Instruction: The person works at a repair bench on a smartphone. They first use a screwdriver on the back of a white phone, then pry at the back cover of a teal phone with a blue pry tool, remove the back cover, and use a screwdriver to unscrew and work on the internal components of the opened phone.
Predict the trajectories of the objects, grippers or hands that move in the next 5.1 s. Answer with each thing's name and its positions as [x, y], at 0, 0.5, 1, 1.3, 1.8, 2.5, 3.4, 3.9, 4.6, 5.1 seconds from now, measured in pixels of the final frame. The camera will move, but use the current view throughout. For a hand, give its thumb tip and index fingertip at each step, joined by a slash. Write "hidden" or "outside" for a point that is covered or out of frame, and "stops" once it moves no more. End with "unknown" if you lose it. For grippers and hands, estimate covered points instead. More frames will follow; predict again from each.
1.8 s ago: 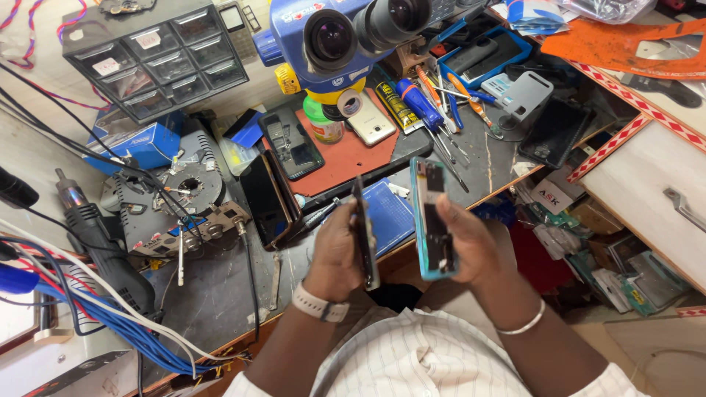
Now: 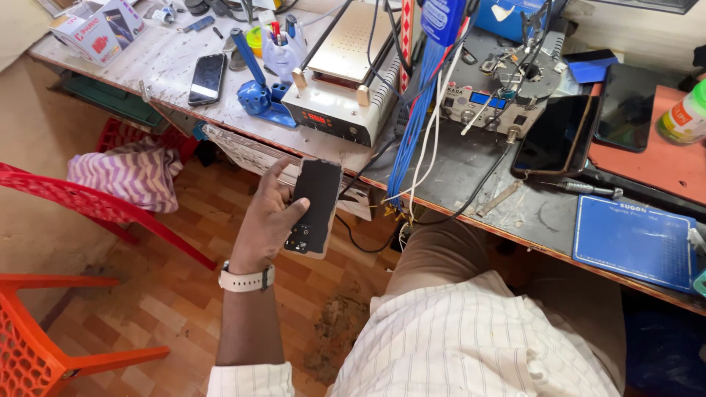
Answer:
teal phone with exposed internals: hidden hidden outside outside outside [616, 257] [512, 219] [585, 225] [560, 229] [557, 230]
dark phone back cover: [313, 207] [340, 194] [317, 212] [475, 247] [438, 187] [433, 166] stops
silver precision screwdriver: [582, 189] [582, 189] [582, 189] [582, 189] [582, 189] [582, 189] [572, 189] outside [703, 237] [703, 234]
left hand: [307, 200]/[298, 165] [332, 152]/[358, 152] [308, 202]/[306, 180] [456, 223]/[470, 213] [425, 173]/[431, 153] [576, 248]/[580, 242] [485, 180]/[545, 196] [592, 174]/[644, 221] [570, 184]/[615, 225] [568, 186]/[610, 227]

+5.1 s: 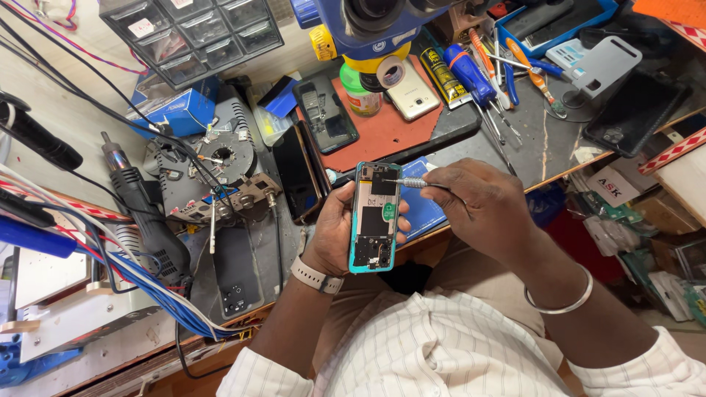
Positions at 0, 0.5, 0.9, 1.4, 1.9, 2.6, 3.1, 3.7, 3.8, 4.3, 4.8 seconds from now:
teal phone with exposed internals: [375, 218] [377, 222] [380, 221] [380, 221] [382, 220] [372, 233] [367, 238] stops
silver precision screwdriver: [420, 183] [403, 174] [408, 179] [406, 180] [415, 183] [422, 193] [424, 208] [416, 192] [416, 192] [412, 191] [409, 193]
left hand: [353, 181]/[399, 189] [355, 183]/[399, 196] [357, 183]/[403, 199] [358, 183]/[403, 201] [360, 181]/[403, 211] [350, 196]/[393, 222] [346, 198]/[398, 211] [343, 199]/[390, 203] [344, 200]/[390, 204] [348, 199]/[400, 215] [351, 196]/[401, 219]
right hand: [422, 191]/[428, 181] [409, 184]/[406, 181] [404, 186]/[402, 155] [412, 188]/[402, 167] [417, 180]/[421, 170] [412, 207]/[417, 179] [430, 215]/[423, 205] [418, 198]/[417, 189] [417, 200]/[416, 189] [408, 208]/[411, 181] [410, 199]/[408, 195]

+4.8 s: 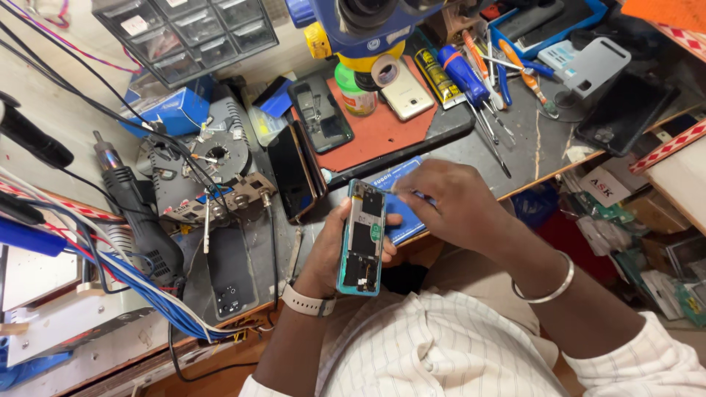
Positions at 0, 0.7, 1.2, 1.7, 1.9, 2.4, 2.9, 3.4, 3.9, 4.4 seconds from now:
silver precision screwdriver: [404, 192] [405, 186] [400, 189] [402, 191] [406, 188] [421, 211] [401, 193] stops
left hand: [346, 196]/[396, 220] [342, 195]/[383, 202] [343, 196]/[383, 205] [345, 197]/[392, 222] [343, 199]/[389, 220] [344, 198]/[397, 214] [345, 197]/[399, 215] [349, 195]/[399, 218] [348, 193]/[395, 209] [350, 196]/[400, 218]
right hand: [405, 198]/[403, 195] [403, 190]/[397, 170] [404, 188]/[401, 167] [401, 195]/[404, 175] [401, 204]/[405, 173] [427, 218]/[422, 209] [410, 202]/[409, 193] [400, 190]/[404, 178] [401, 202]/[405, 169] [407, 203]/[399, 179]

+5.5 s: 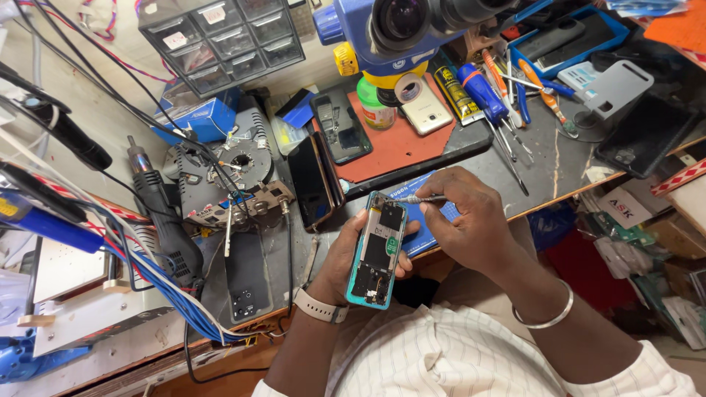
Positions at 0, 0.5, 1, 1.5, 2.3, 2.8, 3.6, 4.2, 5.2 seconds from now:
silver precision screwdriver: [421, 198] [414, 199] [411, 199] [417, 195] [411, 198] [436, 206] [419, 205] [418, 200] [433, 213]
left hand: [362, 209]/[407, 218] [362, 211]/[406, 223] [362, 209]/[410, 234] [356, 211]/[398, 227] [356, 213]/[398, 233] [355, 211]/[407, 228] [357, 213]/[415, 230] [364, 212]/[411, 225] [354, 210]/[403, 215]
right hand: [426, 205]/[425, 194] [419, 203]/[411, 191] [411, 204]/[416, 192] [410, 209]/[415, 187] [405, 210]/[409, 181] [440, 216]/[435, 209] [421, 213]/[424, 199] [417, 205]/[418, 190] [438, 219]/[437, 210]

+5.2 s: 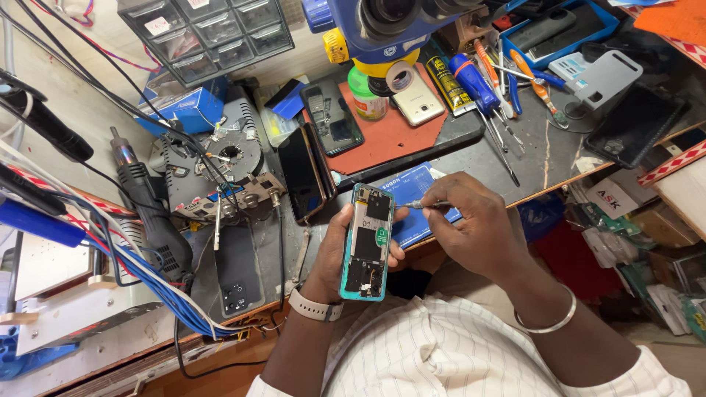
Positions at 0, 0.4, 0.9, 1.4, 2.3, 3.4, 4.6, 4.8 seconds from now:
right hand: [430, 211]/[429, 201] [428, 215]/[426, 205] [416, 225]/[414, 202] [419, 204]/[415, 189] [417, 205]/[415, 187] [436, 209]/[434, 200] [431, 207]/[426, 198] [422, 201]/[424, 191]

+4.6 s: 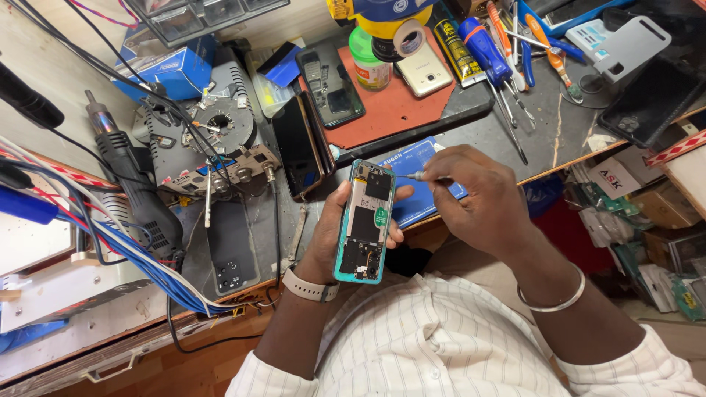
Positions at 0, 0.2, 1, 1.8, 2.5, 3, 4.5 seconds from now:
silver precision screwdriver: [428, 176] [427, 174] [422, 173] [429, 173] [409, 164] [400, 163] [396, 160]
right hand: [434, 185]/[429, 175] [424, 178]/[427, 167] [421, 188]/[422, 157] [438, 181]/[431, 173] [410, 172]/[410, 160] [404, 172]/[403, 160] [390, 173]/[393, 139]

